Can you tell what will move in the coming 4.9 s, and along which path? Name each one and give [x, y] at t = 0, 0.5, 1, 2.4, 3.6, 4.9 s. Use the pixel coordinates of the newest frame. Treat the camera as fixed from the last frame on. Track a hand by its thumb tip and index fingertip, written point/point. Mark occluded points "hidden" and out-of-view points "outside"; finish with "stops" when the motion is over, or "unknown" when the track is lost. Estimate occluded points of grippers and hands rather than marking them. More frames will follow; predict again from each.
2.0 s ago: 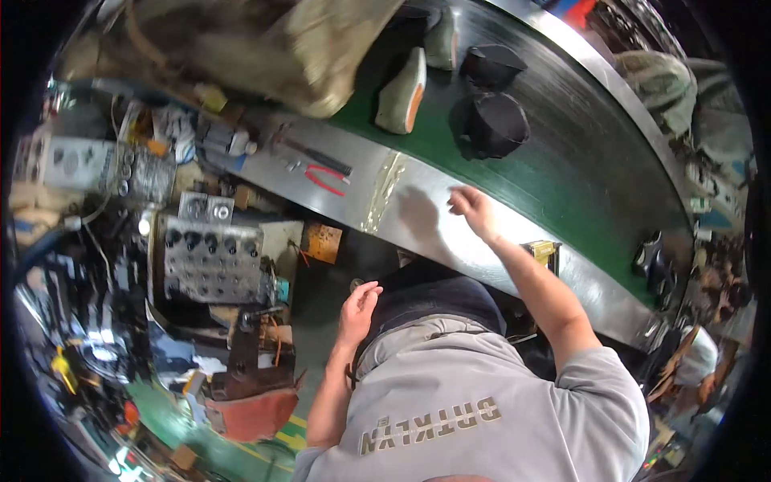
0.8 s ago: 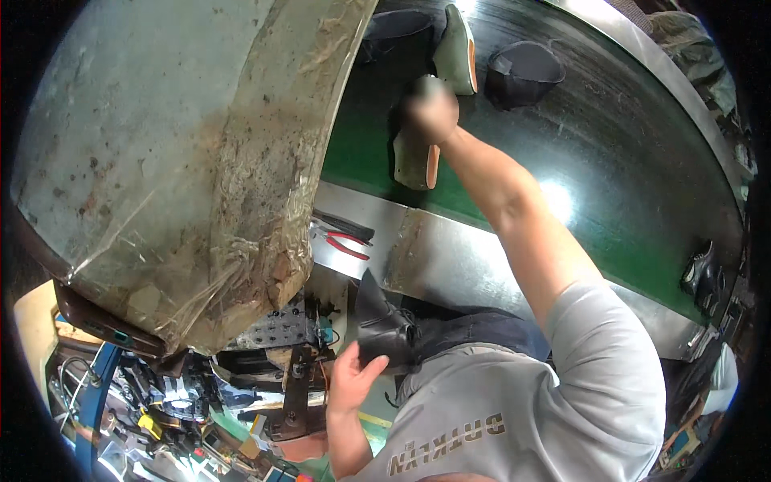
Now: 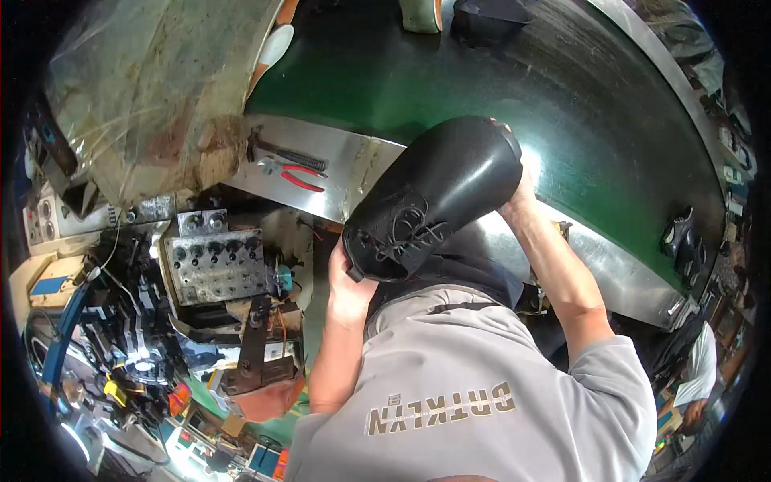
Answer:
black leather lace-up shoe upper: [434, 196] [413, 198] [409, 211] [179, 404] [155, 384] [154, 385]
pale green shoe last with insole: [371, 167] [371, 259] [396, 282] [216, 432] [177, 400] [177, 408]
left hand: [360, 234]/[372, 212] [338, 233]/[353, 212] [353, 257]/[373, 247] [185, 409]/[182, 387] [163, 384]/[162, 370] [161, 379]/[165, 359]
right hand: [508, 129]/[487, 123] [496, 124]/[471, 126] [455, 109]/[445, 114] [157, 357]/[164, 363] [144, 350]/[151, 354] [145, 357]/[155, 359]

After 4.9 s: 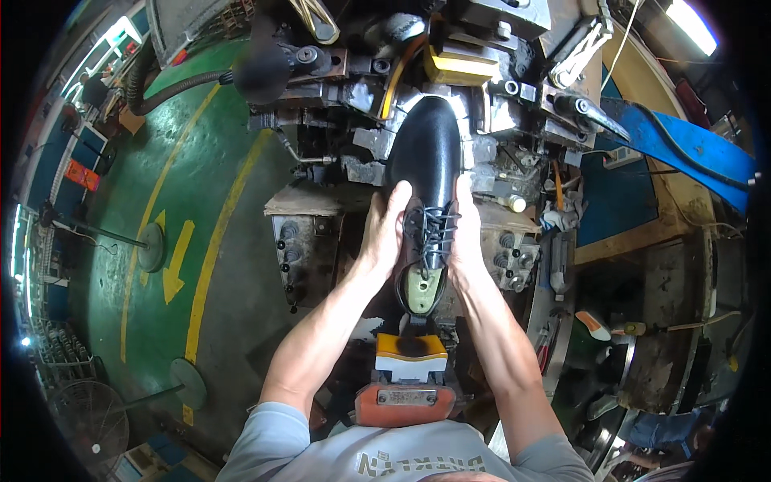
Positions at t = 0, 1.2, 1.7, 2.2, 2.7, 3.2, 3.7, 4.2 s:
black leather lace-up shoe upper: [425, 187] [423, 209] [425, 212] [425, 212] hidden hidden hidden hidden
black leather lace-up shoe upper: [593, 436] [593, 436] [593, 436] [593, 436] [593, 436] [593, 436] [575, 459] [577, 456]
left hand: [400, 183]/[405, 186] [369, 231]/[394, 232] [373, 336]/[377, 331] [378, 370]/[380, 372] [457, 402]/[453, 414] [540, 425]/[530, 428] [568, 451]/[577, 437] [574, 456]/[562, 457]
right hand: [463, 178]/[431, 181] [459, 232]/[438, 233] [494, 320]/[484, 325] [464, 365]/[456, 368] [509, 417]/[499, 418] [571, 449]/[572, 449] [576, 446]/[574, 450] [589, 414]/[583, 423]

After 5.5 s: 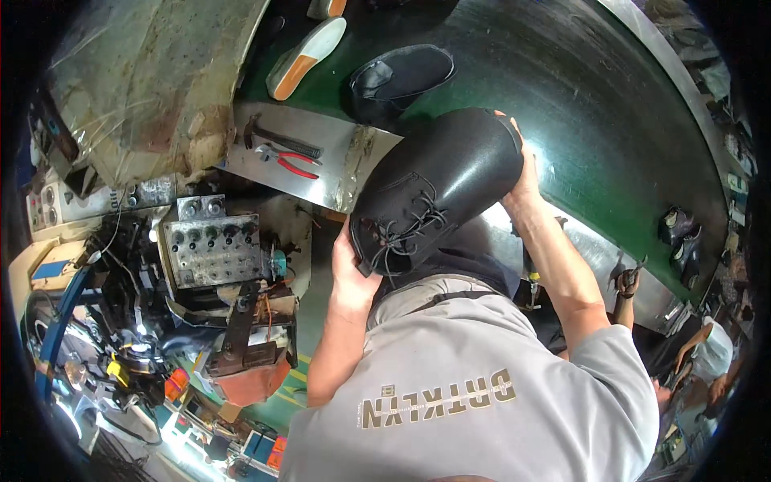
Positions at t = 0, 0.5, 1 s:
black leather lace-up shoe upper: [436, 189] [428, 184] [423, 231]
pale green shoe last with insole: hidden [370, 251] [409, 325]
left hand: [357, 215]/[377, 202] [352, 221]/[368, 205] [365, 259]/[376, 249]
right hand: [515, 122]/[494, 114] [499, 117]/[472, 117] [419, 134]/[412, 143]

